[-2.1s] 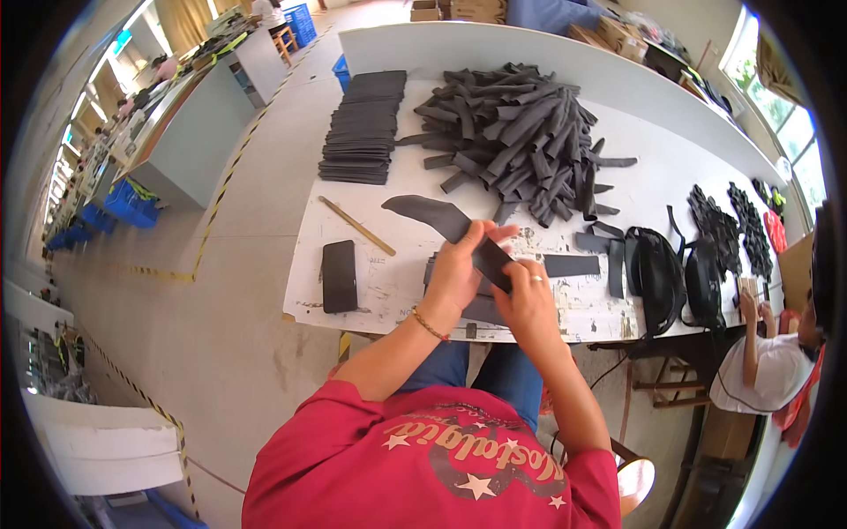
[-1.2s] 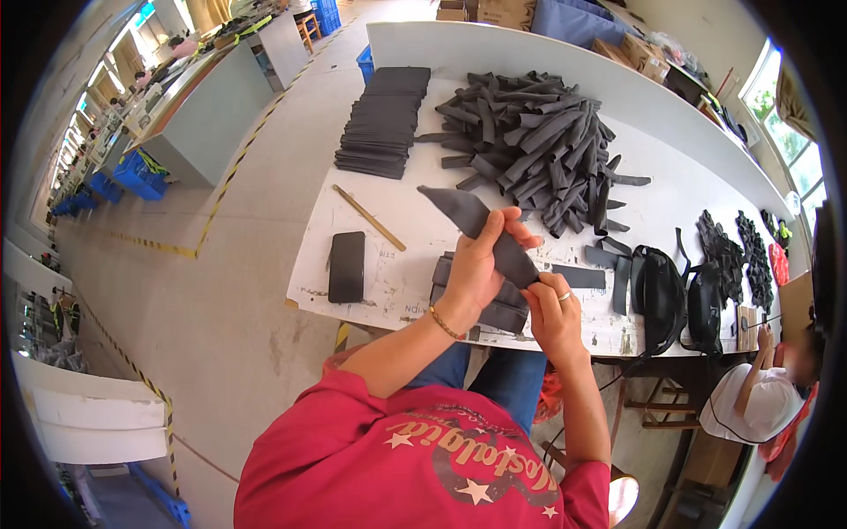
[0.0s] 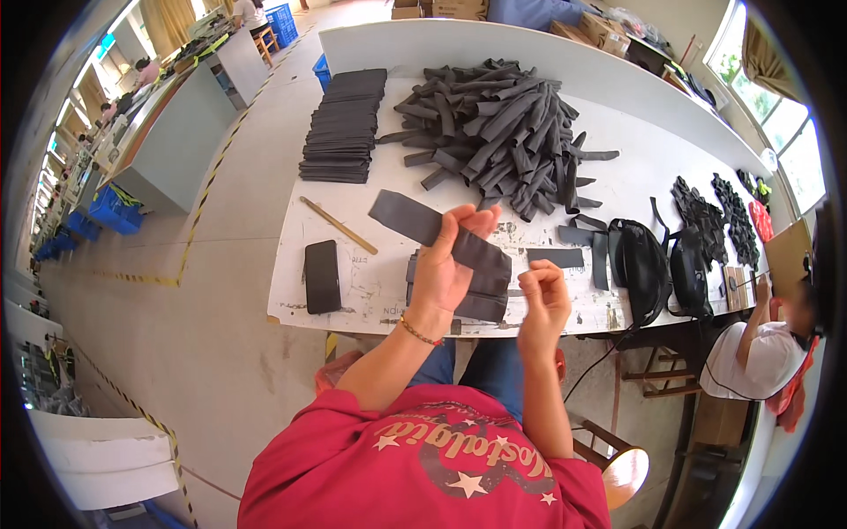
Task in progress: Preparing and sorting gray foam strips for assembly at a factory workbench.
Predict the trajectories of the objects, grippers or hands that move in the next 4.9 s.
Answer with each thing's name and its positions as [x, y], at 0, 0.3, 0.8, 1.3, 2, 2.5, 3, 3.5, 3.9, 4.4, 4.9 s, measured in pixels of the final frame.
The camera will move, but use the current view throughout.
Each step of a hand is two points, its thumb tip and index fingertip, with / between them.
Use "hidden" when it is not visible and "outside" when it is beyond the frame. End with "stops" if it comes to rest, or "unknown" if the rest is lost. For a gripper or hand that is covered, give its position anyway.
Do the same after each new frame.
gray fabric sleeve: [441, 235] [455, 248] [450, 298] [453, 302] [467, 304] stops
gray fabric sleeve: hidden hidden hidden hidden hidden [498, 118] [485, 142] [493, 186] [475, 201] [486, 207] [488, 208]
flat gray foam strip: [556, 258] [556, 258] [556, 258] [556, 258] [555, 268] [583, 259] [559, 264] [525, 259] [574, 252] [557, 246] [556, 246]
left hand: [440, 212]/[468, 206] [454, 230]/[479, 224] [422, 281]/[419, 275] [427, 297]/[411, 283] [416, 148]/[414, 144] [488, 136]/[478, 134] [480, 150]/[475, 158] [497, 201]/[501, 191] [477, 206]/[484, 191] [487, 214]/[498, 199] [488, 214]/[499, 199]
right hand: [525, 274]/[529, 272] [516, 266]/[508, 266] [497, 302]/[503, 300] [496, 303]/[512, 297] [554, 291]/[554, 286] [576, 281]/[583, 278] [543, 289]/[561, 282] [507, 279]/[524, 247] [557, 263]/[569, 248] [553, 259]/[556, 241] [558, 259]/[559, 242]

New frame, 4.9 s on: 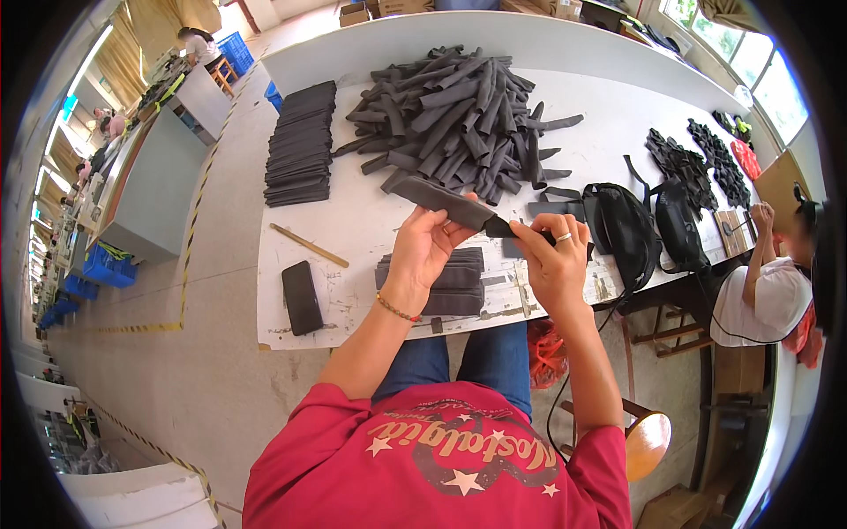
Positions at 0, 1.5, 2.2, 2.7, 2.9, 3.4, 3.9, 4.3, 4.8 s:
gray fabric sleeve: [442, 202] [405, 221] [410, 231] [409, 224] [418, 222] [423, 227] [423, 232] [420, 230] [417, 231]
left hand: [443, 209]/[452, 191] [429, 217]/[447, 216] [417, 216]/[440, 209] [404, 189]/[417, 196] [429, 199]/[444, 207] [400, 197]/[424, 191] [400, 206]/[428, 197] stops
right hand: [523, 242]/[517, 225] [470, 276]/[475, 265] [473, 269]/[475, 265] [484, 281]/[488, 277] [479, 273]/[481, 270] [479, 268]/[482, 267] [478, 269]/[482, 268] [475, 269]/[480, 266] [469, 266]/[472, 262]

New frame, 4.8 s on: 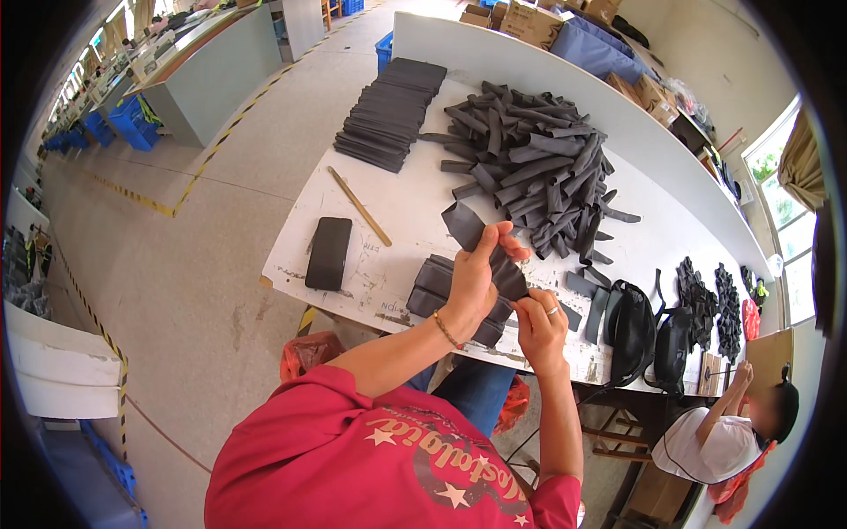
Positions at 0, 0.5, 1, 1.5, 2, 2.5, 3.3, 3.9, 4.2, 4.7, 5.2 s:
gray fabric sleeve: [488, 251] [479, 246] [481, 253] [478, 267] [478, 280] [477, 282] [447, 309] [478, 281] [485, 283] [466, 296] [447, 330]
left hand: [488, 226]/[508, 228] [477, 217]/[500, 220] [474, 217]/[495, 217] [471, 248]/[489, 251] [483, 284]/[489, 281] [480, 266]/[488, 264] [428, 290]/[432, 274] [469, 303]/[470, 309] [469, 327]/[471, 329] [459, 294]/[462, 295] [412, 319]/[410, 315]
right hand: [515, 304]/[523, 303] [510, 296]/[520, 294] [526, 283]/[515, 280] [514, 307]/[525, 309] [513, 306]/[512, 304] [508, 311]/[513, 306] [488, 337]/[495, 329] [505, 320]/[502, 310] [502, 318]/[494, 314] [492, 322]/[484, 321] [482, 350]/[491, 340]

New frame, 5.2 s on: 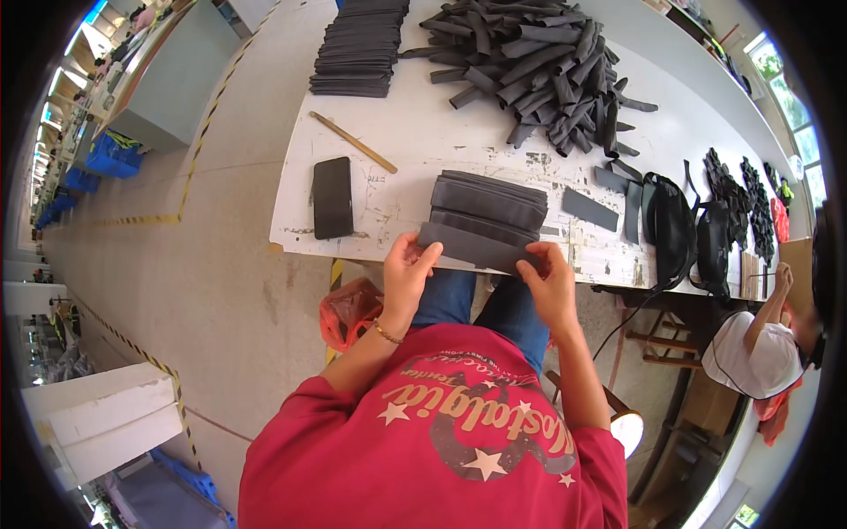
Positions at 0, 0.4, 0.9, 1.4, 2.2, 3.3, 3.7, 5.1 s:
gray fabric sleeve: [478, 249] [486, 226] hidden hidden hidden hidden hidden hidden
gray fabric sleeve: hidden hidden hidden hidden [602, 145] [523, 147] [506, 148] [515, 143]
left hand: [437, 244]/[435, 240] [452, 223]/[441, 204] [492, 206]/[492, 180] [485, 194]/[488, 168] [557, 156]/[558, 165] [526, 144]/[531, 145] [510, 142]/[515, 143] [543, 159]/[537, 148]
right hand: [520, 264]/[528, 251] [528, 244]/[540, 226] [485, 228]/[505, 192] [484, 223]/[502, 186] [610, 189]/[613, 175] [593, 223]/[600, 207] [599, 217]/[603, 209] [568, 206]/[580, 183]

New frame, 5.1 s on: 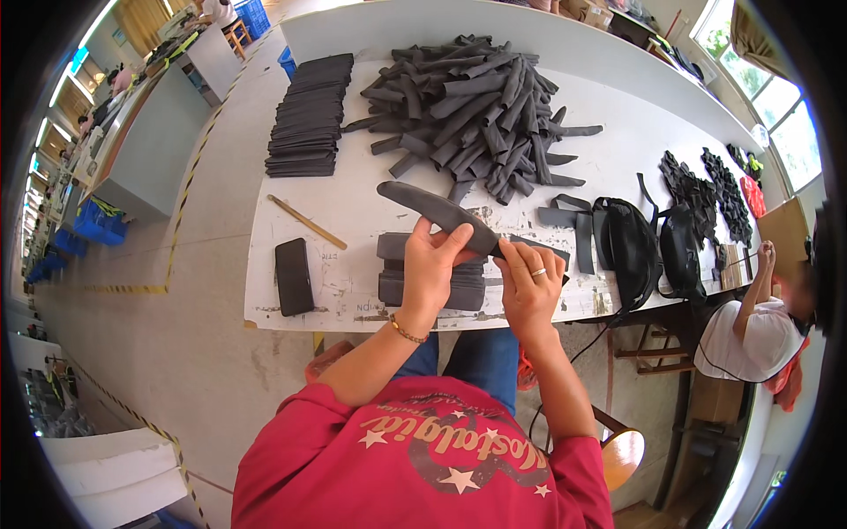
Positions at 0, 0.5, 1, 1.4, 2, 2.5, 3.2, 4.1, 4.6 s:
gray fabric sleeve: [439, 213] [419, 211] [408, 213] [409, 215] [413, 229] [409, 229] [411, 230] [435, 260] [436, 287]
flat gray foam strip: [510, 251] [469, 261] [458, 269] hidden hidden hidden hidden hidden hidden
left hand: [467, 224]/[462, 213] [461, 220]/[480, 223] [448, 222]/[469, 223] [454, 234]/[477, 231] [414, 216]/[444, 213] [411, 218]/[440, 216] [416, 221]/[447, 218] [444, 254]/[477, 253] [451, 283]/[474, 293]
right hand: [499, 263]/[504, 241] [471, 269]/[477, 252] [461, 273]/[471, 270] [468, 276]/[473, 272] [476, 282]/[482, 280] [468, 273]/[474, 270] [461, 273]/[469, 269] [506, 247]/[511, 231] [491, 251]/[497, 234]

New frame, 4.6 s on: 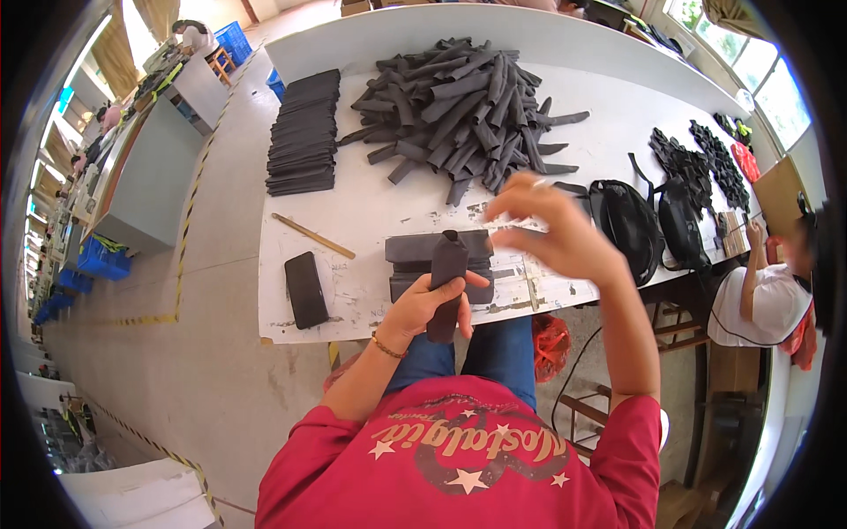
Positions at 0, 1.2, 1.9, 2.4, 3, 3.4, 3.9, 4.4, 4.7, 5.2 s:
gray fabric sleeve: [446, 283] [442, 295] [445, 311] [452, 298] [455, 296] [456, 294] hidden hidden hidden hidden
gray fabric sleeve: hidden hidden hidden hidden hidden hidden [539, 153] [478, 243] [461, 242] [436, 244]
stack of flat gray strips: [439, 268] [439, 268] [439, 268] [439, 268] [442, 268] [443, 266] [447, 242] [441, 248] stops
left hand: [460, 277]/[483, 284] [452, 285]/[477, 293] [400, 305]/[388, 288] [416, 289]/[411, 278] [449, 247]/[441, 227] [446, 248]/[439, 225] [453, 237]/[451, 219] [493, 231]/[497, 235] [480, 244]/[474, 231] [453, 245]/[449, 219]
right hand: [495, 239]/[498, 222] [520, 168]/[512, 179] [486, 300]/[490, 292] [489, 283]/[491, 276] [446, 268]/[452, 235] [509, 217]/[513, 203] [554, 178]/[554, 173] [549, 266]/[554, 249] [577, 228]/[582, 224] [579, 232]/[589, 227]

